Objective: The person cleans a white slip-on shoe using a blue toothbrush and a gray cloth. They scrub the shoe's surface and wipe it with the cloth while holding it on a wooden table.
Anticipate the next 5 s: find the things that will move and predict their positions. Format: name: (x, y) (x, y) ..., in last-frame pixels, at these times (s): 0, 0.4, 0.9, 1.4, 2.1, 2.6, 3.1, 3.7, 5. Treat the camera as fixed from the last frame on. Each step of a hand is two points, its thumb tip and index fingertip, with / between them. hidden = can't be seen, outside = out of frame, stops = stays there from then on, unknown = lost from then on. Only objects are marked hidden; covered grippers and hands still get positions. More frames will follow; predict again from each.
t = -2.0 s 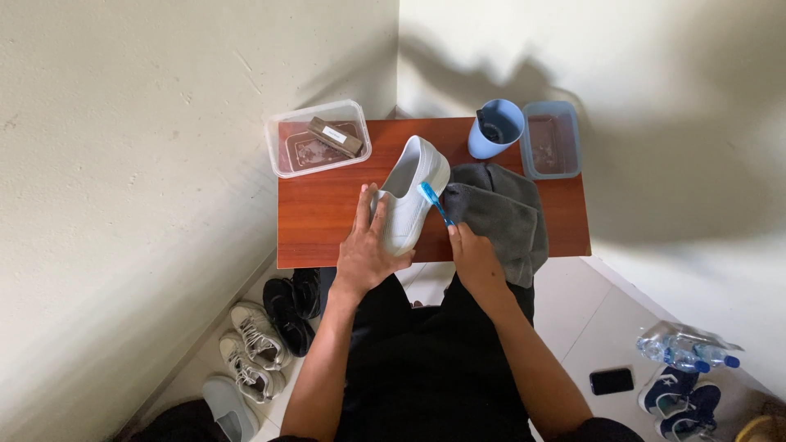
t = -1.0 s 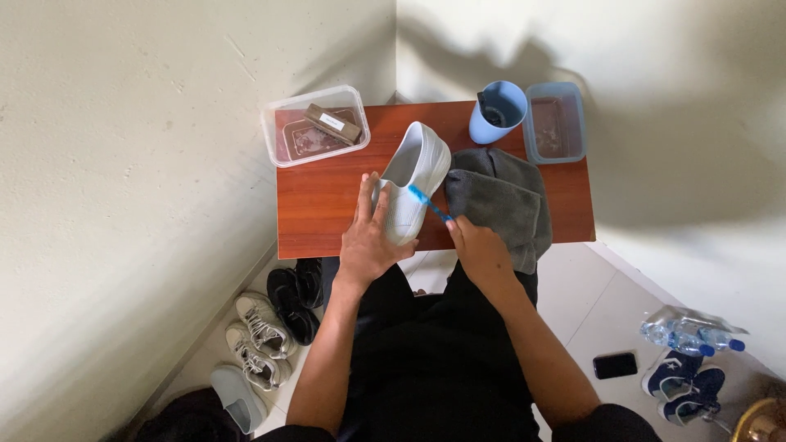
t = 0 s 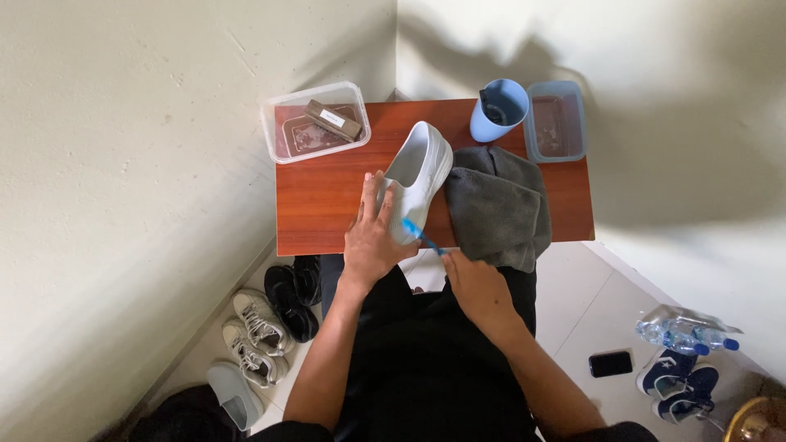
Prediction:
blue toothbrush: (426, 239) (422, 220) (424, 206) (424, 223) (434, 192) (432, 197) (433, 198) (428, 202) (426, 210)
right hand: (444, 253)/(454, 277) (436, 238)/(448, 261) (435, 223)/(443, 244) (441, 241)/(440, 266) (446, 211)/(443, 234) (446, 212)/(449, 237) (448, 215)/(453, 240) (441, 221)/(444, 238) (445, 225)/(449, 250)

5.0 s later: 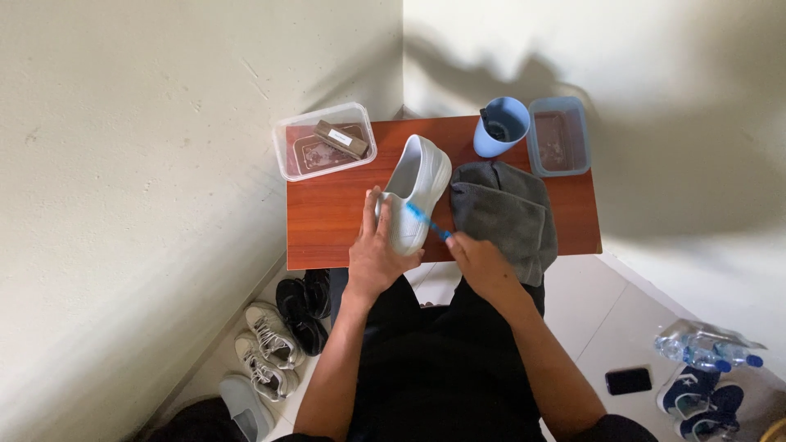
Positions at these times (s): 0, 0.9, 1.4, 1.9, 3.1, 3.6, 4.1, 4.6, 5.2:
right hand: (449, 239)/(454, 264) (450, 229)/(462, 256) (451, 236)/(458, 260) (441, 245)/(440, 267) (438, 232)/(436, 257) (439, 230)/(445, 248) (439, 237)/(452, 255) (444, 245)/(457, 264) (448, 232)/(456, 255)

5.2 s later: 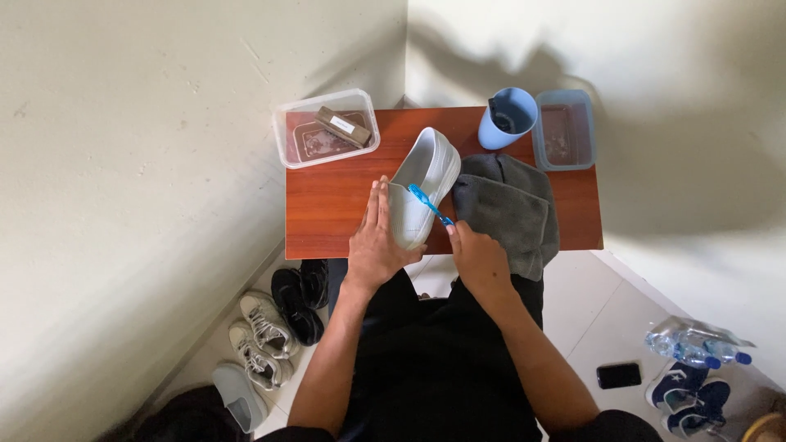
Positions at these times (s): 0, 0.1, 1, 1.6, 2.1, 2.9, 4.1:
blue toothbrush: (434, 207) (424, 222) (442, 195) (436, 201) (439, 211) (428, 244) (438, 222)
right hand: (450, 225)/(458, 247) (441, 240)/(451, 261) (455, 215)/(449, 241) (454, 218)/(450, 241) (456, 227)/(462, 249) (453, 255)/(464, 278) (453, 239)/(453, 264)

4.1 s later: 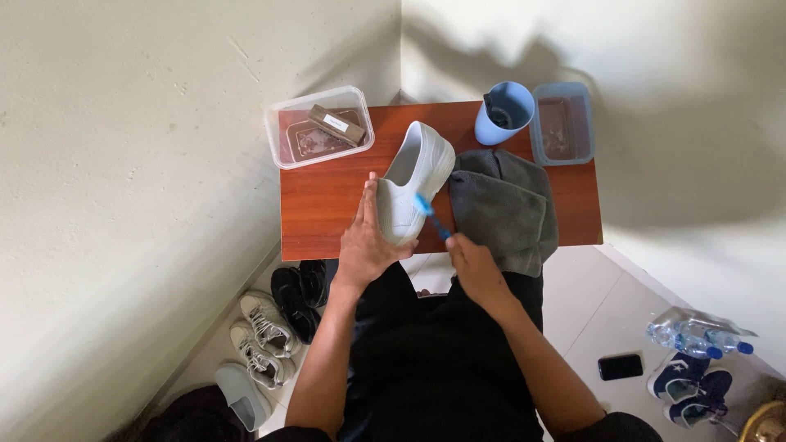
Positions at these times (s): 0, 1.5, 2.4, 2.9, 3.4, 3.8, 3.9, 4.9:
blue toothbrush: (435, 220) (413, 235) (432, 204) (429, 208) (423, 203) (432, 217) (444, 195) (430, 214)
right hand: (450, 237)/(450, 262) (434, 242)/(444, 265) (444, 223)/(446, 248) (445, 227)/(456, 247) (439, 220)/(452, 243) (450, 234)/(455, 257) (462, 213)/(464, 237) (448, 231)/(457, 253)

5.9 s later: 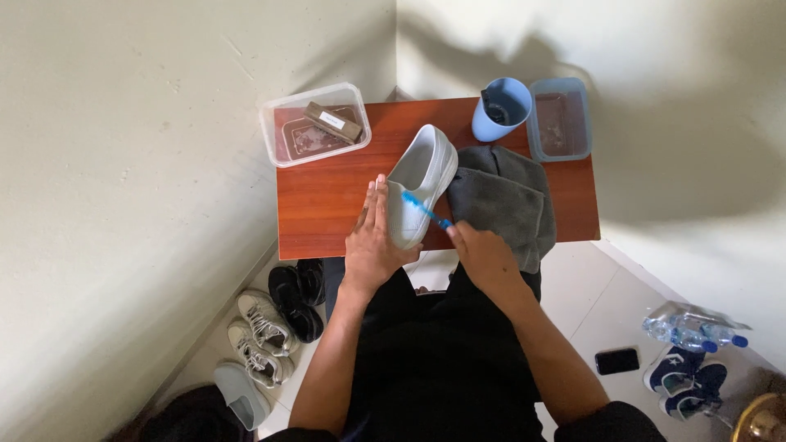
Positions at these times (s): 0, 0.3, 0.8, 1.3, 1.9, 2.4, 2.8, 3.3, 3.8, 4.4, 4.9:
blue toothbrush: (429, 212) (414, 236) (522, 144) (505, 119) (532, 126) (431, 214) (428, 210) (426, 202) (423, 202) (416, 229) (424, 228)
right hand: (450, 226)/(460, 249) (437, 243)/(449, 269) (542, 178)/(542, 176) (527, 114)/(529, 136) (548, 153)/(552, 149) (454, 226)/(448, 229) (448, 223)/(443, 229) (449, 214)/(442, 225) (446, 218)/(449, 231) (445, 238)/(452, 248) (450, 234)/(460, 252)

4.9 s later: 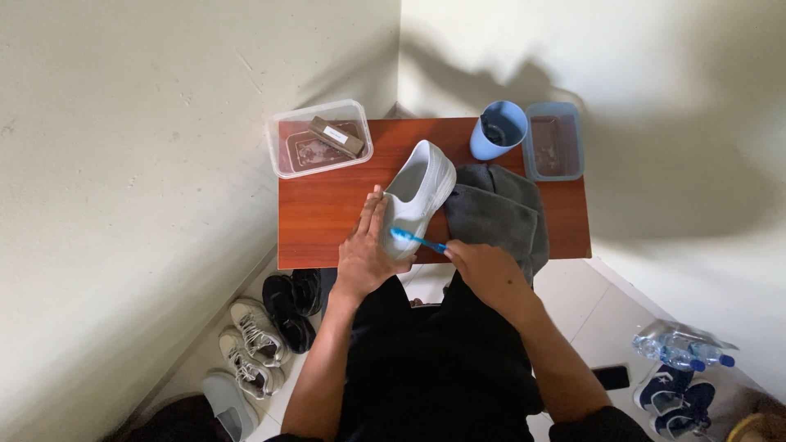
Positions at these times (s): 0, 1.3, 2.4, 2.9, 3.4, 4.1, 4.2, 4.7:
blue toothbrush: (422, 242) (423, 248) (417, 243) (421, 228) (417, 236) (431, 221) (425, 229) (421, 220)
right hand: (448, 249)/(457, 266) (443, 266)/(441, 262) (434, 260)/(427, 271) (434, 249)/(434, 262) (435, 258)/(436, 265) (456, 242)/(455, 250) (448, 251)/(450, 257) (441, 241)/(449, 255)

